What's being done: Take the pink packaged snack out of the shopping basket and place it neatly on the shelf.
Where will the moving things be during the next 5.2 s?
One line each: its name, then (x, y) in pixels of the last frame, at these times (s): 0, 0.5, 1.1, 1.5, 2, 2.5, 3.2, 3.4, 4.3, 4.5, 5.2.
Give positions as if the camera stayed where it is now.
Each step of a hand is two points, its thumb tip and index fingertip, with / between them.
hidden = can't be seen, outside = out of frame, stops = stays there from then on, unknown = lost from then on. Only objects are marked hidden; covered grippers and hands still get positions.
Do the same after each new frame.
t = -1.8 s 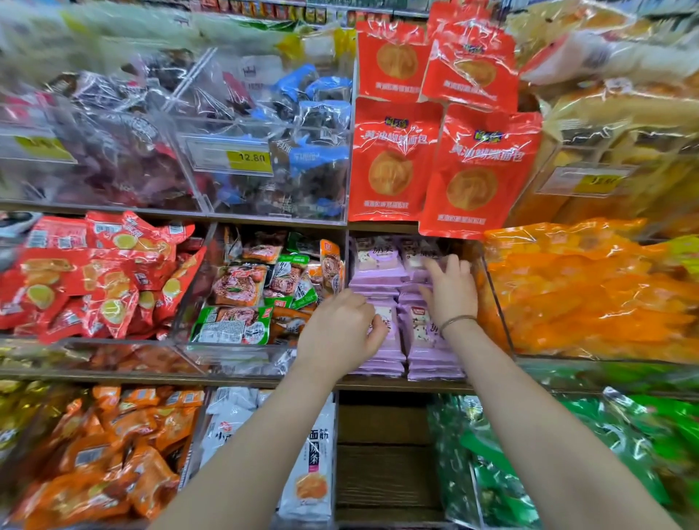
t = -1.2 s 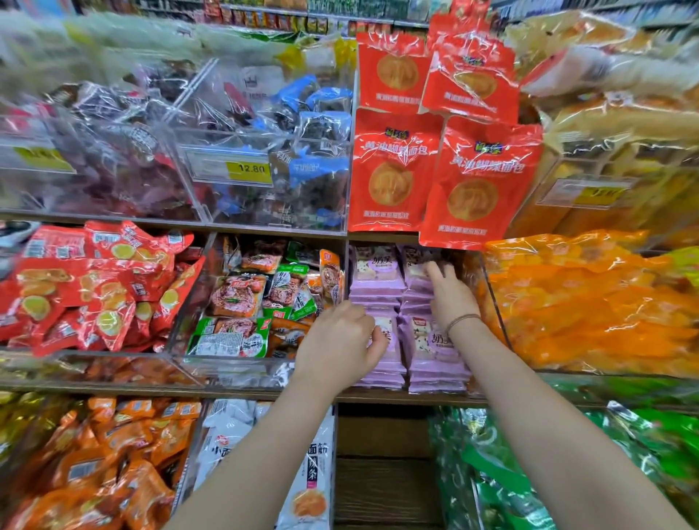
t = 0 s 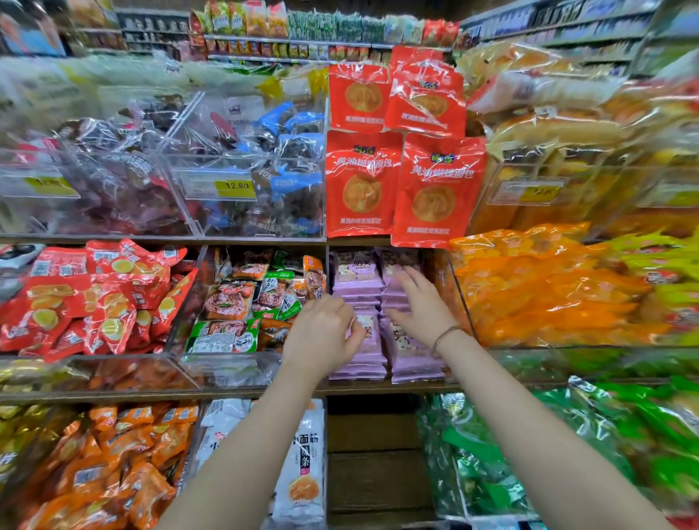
left hand: (349, 325)/(342, 335) outside outside outside outside outside outside outside outside outside outside
right hand: (383, 308)/(393, 269) outside outside outside outside outside outside outside outside outside outside

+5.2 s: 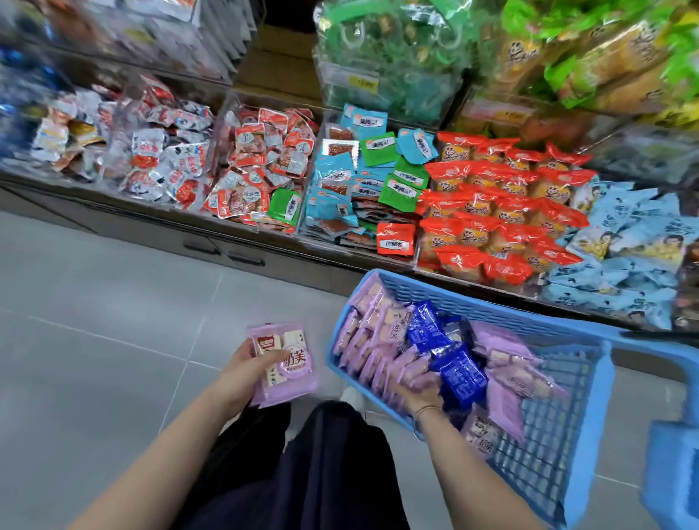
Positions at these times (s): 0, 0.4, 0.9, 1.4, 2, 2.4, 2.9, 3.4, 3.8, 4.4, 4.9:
bunch of pink snack packets: (283, 364) (281, 372) (342, 368) (355, 380) (273, 378) (246, 390) (269, 317) (152, 235) (143, 157) (155, 47) outside
pink snack packet: (422, 380) (419, 391) (382, 357) (383, 368) (266, 356) (238, 369) (257, 292) (113, 203) (94, 115) outside outside
pink snack packet: (412, 368) (412, 368) (412, 368) (412, 368) (412, 368) (412, 378) (291, 299) (185, 214) (259, 120) (249, 5) outside
left hand: (288, 359)/(284, 345) (275, 364)/(287, 354) (348, 358)/(363, 352) (382, 345)/(390, 346) (274, 352)/(281, 346) (247, 363)/(251, 355) (273, 295)/(281, 287) (126, 200)/(165, 197) (121, 126)/(135, 121) (133, 3)/(156, 11) outside
right hand: (392, 382)/(430, 380) (417, 395)/(420, 386) (383, 383)/(377, 364) (376, 381)/(397, 338) (400, 378)/(401, 384) (419, 374)/(414, 383) (296, 330)/(298, 295) (159, 219)/(182, 223) (225, 148)/(263, 132) (230, 34)/(249, 7) outside

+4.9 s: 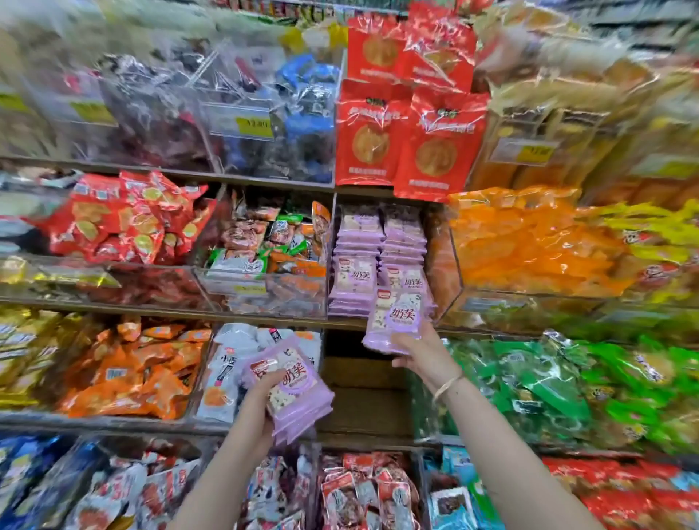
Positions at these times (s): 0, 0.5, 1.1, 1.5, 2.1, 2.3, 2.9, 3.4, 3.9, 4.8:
bunch of pink snack packets: (292, 396) (261, 374) (256, 367) (260, 345) (305, 286) (305, 266) (314, 271) (314, 267) (309, 250) (315, 256)
pink snack packet: (283, 377) (250, 354) (242, 346) (247, 326) (352, 269) (401, 244) (408, 221) stops
pink snack packet: (395, 318) (364, 221) (358, 213) (360, 215) (360, 215) (360, 215) (360, 215) (360, 215) (360, 215) hidden
pink snack packet: hidden hidden hidden hidden hidden hidden hidden hidden (347, 241) (360, 210)
left hand: (291, 375)/(302, 370) (255, 350)/(265, 346) (251, 347)/(260, 341) (262, 324)/(273, 320) (296, 232)/(295, 257) (289, 221)/(290, 237) (303, 220)/(286, 243) (302, 223)/(295, 244) (283, 209)/(294, 220) (290, 219)/(285, 224)
right hand: (390, 334)/(399, 311) (370, 229)/(371, 223) (373, 213)/(382, 217) (333, 266)/(334, 268) (375, 272)/(368, 277) (421, 250)/(414, 255) (410, 237)/(412, 236) (364, 233)/(360, 250) (370, 237)/(358, 245) (373, 217)/(373, 219)

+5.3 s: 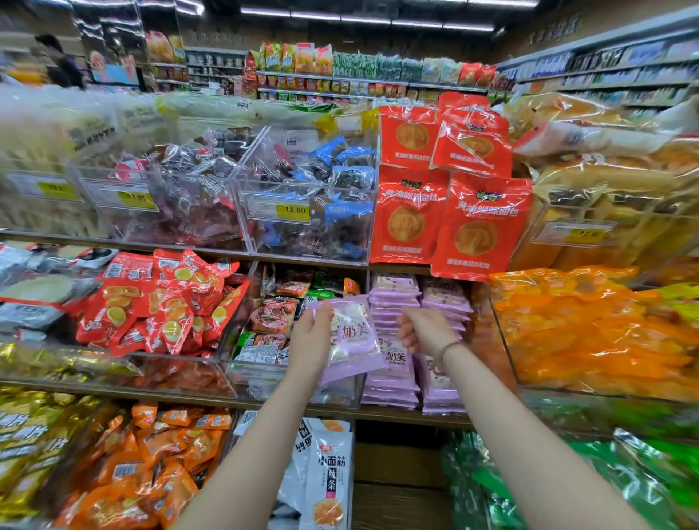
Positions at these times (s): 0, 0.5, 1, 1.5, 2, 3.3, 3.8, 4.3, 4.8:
bunch of pink snack packets: (347, 338) (419, 330) (451, 294) (452, 294) (452, 294) hidden hidden hidden hidden
left hand: (325, 299)/(312, 301) (388, 317)/(376, 322) (388, 353)/(366, 312) (387, 354)/(370, 328) (389, 350)/(374, 324) outside outside outside outside
right hand: (400, 308)/(394, 326) (433, 347)/(427, 341) (462, 295)/(461, 296) (446, 327)/(453, 315) (436, 328)/(432, 321) outside unknown

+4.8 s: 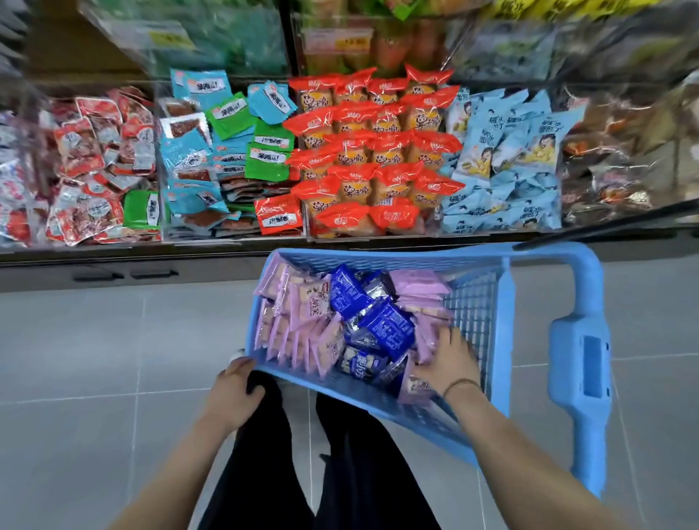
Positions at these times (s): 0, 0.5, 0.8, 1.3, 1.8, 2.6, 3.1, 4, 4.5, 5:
bunch of pink snack packets: (427, 330) (429, 331) (375, 346) (369, 318) (382, 316) (349, 336) (270, 381) (318, 377) (268, 359) (236, 388)
pink snack packet: (416, 381) (416, 381) (416, 381) (416, 381) (416, 381) (415, 380) (415, 380) (332, 363) (265, 346) (230, 377)
left hand: (258, 387)/(253, 360) (281, 374)/(276, 350) (374, 364)/(353, 319) (342, 301)/(363, 301) (339, 306)/(347, 304) (354, 328)/(334, 319) (264, 374)/(257, 376) (325, 362)/(301, 336) (268, 347)/(246, 344) (237, 370)/(214, 373)
right hand: (410, 362)/(439, 328) (431, 348)/(444, 327) (394, 351)/(391, 343) (384, 323)/(370, 310) (422, 317)/(412, 307) (382, 328)/(359, 351) (427, 373)/(427, 351) (331, 344)/(332, 341) (419, 305)/(425, 285) (409, 293)/(417, 273)

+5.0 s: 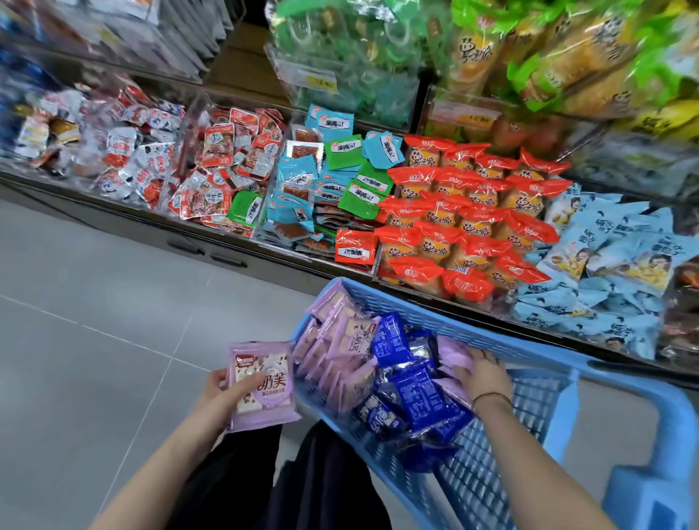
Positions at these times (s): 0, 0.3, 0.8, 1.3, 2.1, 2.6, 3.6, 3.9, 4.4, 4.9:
bunch of pink snack packets: (263, 392) (261, 361) (148, 280) (7, 163) outside outside outside outside outside outside
pink snack packet: (261, 379) (254, 347) (102, 258) outside outside outside outside outside outside outside
pink snack packet: (454, 354) (457, 346) (267, 234) (125, 116) outside outside outside stops
left hand: (272, 377)/(250, 370) (262, 343)/(249, 342) (128, 261)/(156, 266) outside/(36, 147) outside outside outside outside outside outside
right hand: (455, 364)/(469, 346) (472, 342)/(463, 346) (288, 280)/(300, 244) (181, 114)/(185, 117) outside outside outside outside outside outside

